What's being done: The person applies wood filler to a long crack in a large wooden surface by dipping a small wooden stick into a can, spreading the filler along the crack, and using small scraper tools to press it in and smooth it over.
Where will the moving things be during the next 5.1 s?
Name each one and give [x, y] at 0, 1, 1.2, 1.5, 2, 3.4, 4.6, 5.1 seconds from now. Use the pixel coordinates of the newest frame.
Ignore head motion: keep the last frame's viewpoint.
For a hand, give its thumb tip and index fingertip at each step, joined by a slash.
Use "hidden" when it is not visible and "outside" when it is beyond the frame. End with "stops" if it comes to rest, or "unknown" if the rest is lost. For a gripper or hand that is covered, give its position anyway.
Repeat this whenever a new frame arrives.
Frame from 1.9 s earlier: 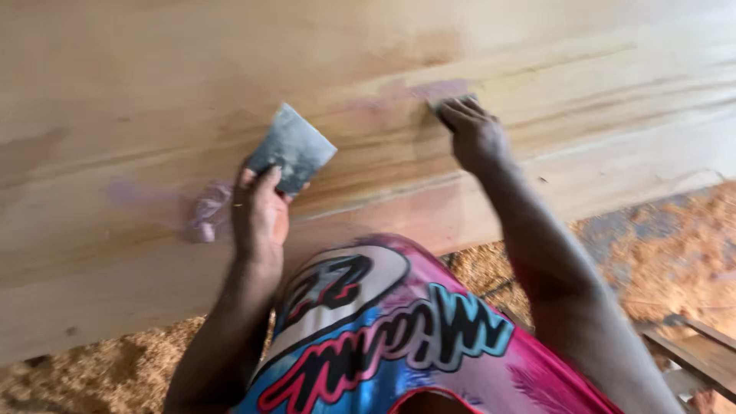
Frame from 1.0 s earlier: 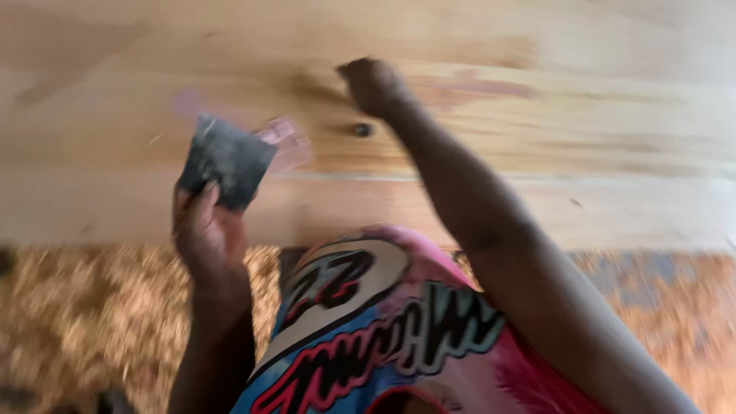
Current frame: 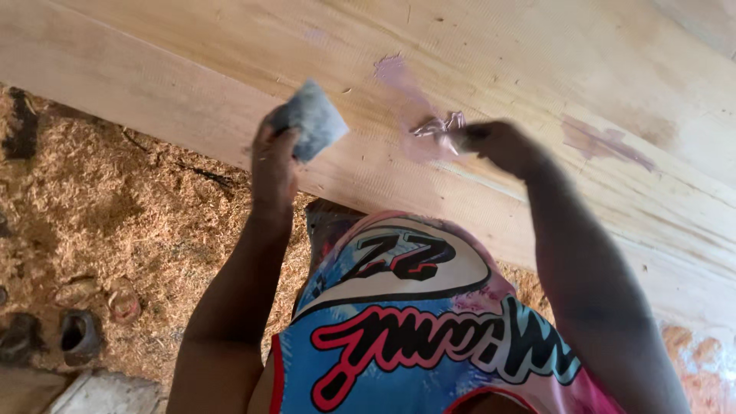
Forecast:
mottled grey metal scraper: [309, 121] [442, 134] [447, 120] [484, 138] [425, 148] [398, 107] [420, 104] [436, 106]
dark metal scraper: [462, 138] [536, 147] [513, 162] [488, 158] [546, 162] [494, 86] [570, 145] [572, 153]
left hand: [300, 134]/[296, 110] [414, 137]/[426, 113] [426, 135]/[432, 108] [461, 168]/[478, 139] [416, 146]/[422, 132] [371, 112]/[376, 92] [392, 99]/[398, 81] [412, 90]/[419, 74]
right hand: [459, 147]/[448, 140] [532, 164]/[533, 138] [531, 172]/[518, 148] [502, 159]/[485, 146] [550, 180]/[542, 149] [502, 100]/[487, 82] [569, 152]/[568, 130] [574, 154]/[578, 137]

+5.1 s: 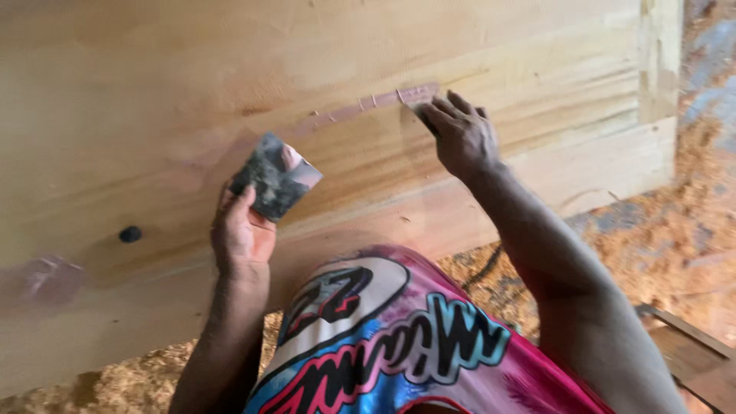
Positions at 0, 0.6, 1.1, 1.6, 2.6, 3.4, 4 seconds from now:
mottled grey metal scraper: [276, 176] [272, 175] [264, 186] [257, 195] [227, 198] [229, 170] [213, 179]
dark metal scraper: [430, 114] [448, 85] [436, 102] [246, 103] [413, 74] [279, 164] [474, 48]
left hand: [243, 184]/[243, 166] [243, 189]/[241, 172] [235, 194]/[234, 178] [236, 218]/[229, 203] [208, 215]/[207, 196] [203, 186]/[213, 168] [188, 194]/[192, 178]
right hand: [433, 114]/[423, 99] [448, 94]/[439, 77] [447, 109]/[432, 100] [270, 98]/[246, 112] [422, 64]/[400, 77] [286, 170]/[262, 160] [481, 62]/[480, 46]

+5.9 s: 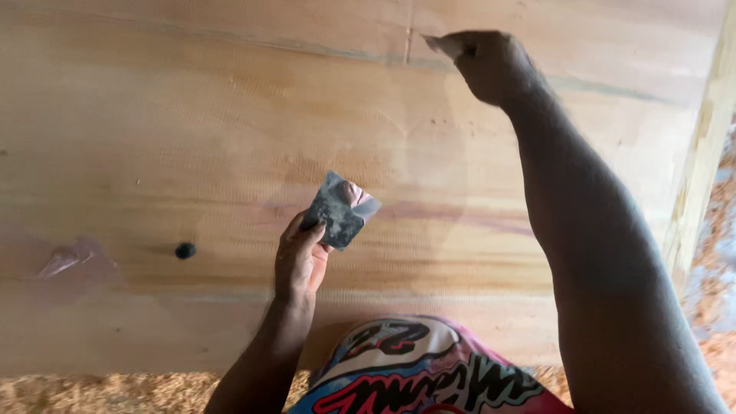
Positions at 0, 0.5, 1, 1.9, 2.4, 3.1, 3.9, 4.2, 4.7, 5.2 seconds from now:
mottled grey metal scraper: [340, 210] [331, 167] [332, 179] [343, 179] [423, 228] [417, 232] [397, 238] [395, 254] [412, 237] [387, 252]
dark metal scraper: [445, 45] [431, 73] [434, 124] [438, 201] [494, 272] [468, 264] [446, 257] [439, 246] [436, 255] [511, 239]
left hand: [319, 227]/[320, 212] [301, 191]/[304, 169] [303, 191]/[307, 172] [318, 191]/[320, 169] [404, 234]/[413, 215] [397, 245]/[405, 232] [382, 243]/[387, 223] [370, 253]/[379, 235] [397, 257]/[402, 235] [369, 265]/[377, 248]
right hand: [462, 57]/[448, 49] [448, 77]/[430, 63] unknown

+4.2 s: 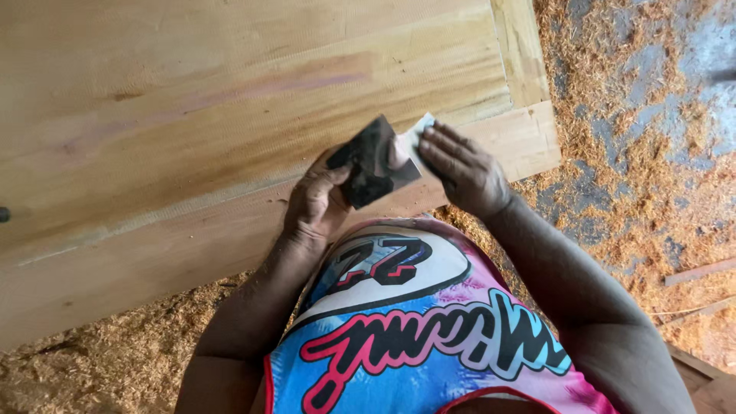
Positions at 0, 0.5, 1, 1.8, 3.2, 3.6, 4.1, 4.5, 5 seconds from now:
mottled grey metal scraper: [373, 162] [387, 138] [365, 162] [311, 223] [292, 165] [288, 164] [288, 168] [287, 184] [301, 176]
dark metal scraper: [422, 144] [422, 155] [509, 119] [512, 99] [463, 130] [470, 133] [443, 150] [434, 138] [481, 129]
left hand: [342, 167]/[351, 143] [374, 166]/[375, 138] [347, 181]/[353, 159] [283, 220]/[288, 209] [275, 166]/[273, 157] [266, 167]/[263, 159] [273, 177]/[269, 166] [269, 191]/[267, 180] [284, 182]/[278, 169]
right hand: [429, 163]/[419, 146] [434, 154]/[417, 150] [526, 130]/[500, 100] [581, 90]/[518, 62] [466, 139]/[458, 131] [471, 140]/[466, 126] [447, 159]/[444, 152] [440, 142]/[438, 139] [492, 133]/[470, 133]

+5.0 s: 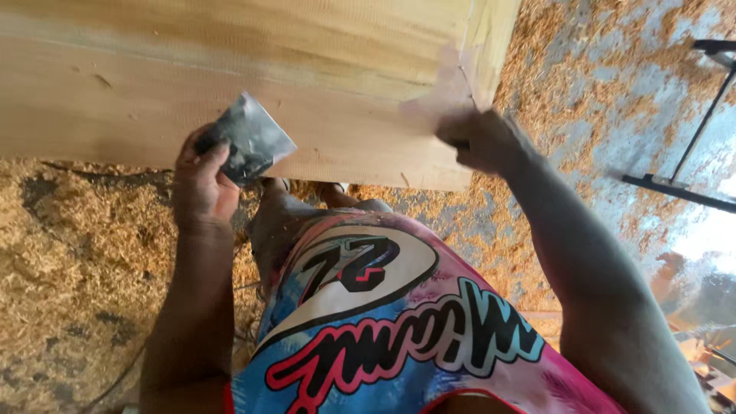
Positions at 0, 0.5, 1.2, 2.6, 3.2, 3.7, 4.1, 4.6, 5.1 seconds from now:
mottled grey metal scraper: [245, 139] [264, 144] [324, 113] [327, 108] [312, 97] [346, 101] [319, 89] [289, 101] [292, 85]
dark metal scraper: [453, 131] [403, 48] [382, 151] [460, 135] [422, 156] [407, 113] [466, 95] [468, 49] [437, 62]
left hand: [221, 144]/[213, 124] [243, 145]/[243, 127] [313, 115]/[313, 94] [307, 113]/[311, 87] [300, 109]/[295, 81] [337, 117]/[341, 91] [308, 108]/[301, 80] [276, 112]/[269, 94] [276, 104]/[267, 83]
right hand: [463, 138]/[441, 131] [421, 58]/[417, 53] [389, 186]/[379, 148] [471, 128]/[455, 124] [424, 158]/[421, 154] [404, 154]/[405, 120] [459, 114]/[450, 94] [479, 56]/[462, 46] [440, 70]/[443, 71]

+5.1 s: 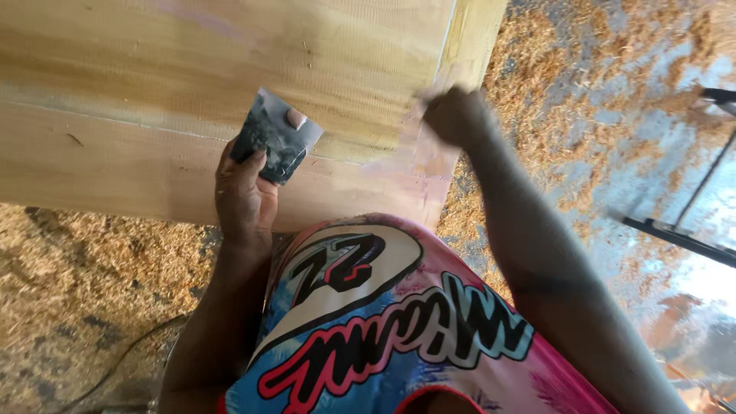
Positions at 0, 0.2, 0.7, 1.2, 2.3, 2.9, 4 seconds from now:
mottled grey metal scraper: [276, 136] [272, 138] [262, 150] [246, 149] [266, 141] [279, 139] [263, 153]
dark metal scraper: [430, 102] [409, 167] [494, 126] [438, 152] [459, 142] [533, 112] [498, 150]
left hand: [260, 154]/[253, 135] [257, 155]/[250, 132] [247, 164]/[242, 145] [228, 165]/[224, 142] [246, 158]/[244, 135] [258, 155]/[254, 133] [246, 168]/[239, 140]
right hand: [432, 111]/[438, 110] [418, 168]/[417, 158] [514, 125]/[494, 111] [449, 156]/[431, 146] [451, 145]/[441, 141] [520, 120]/[506, 111] [502, 157]/[494, 142]

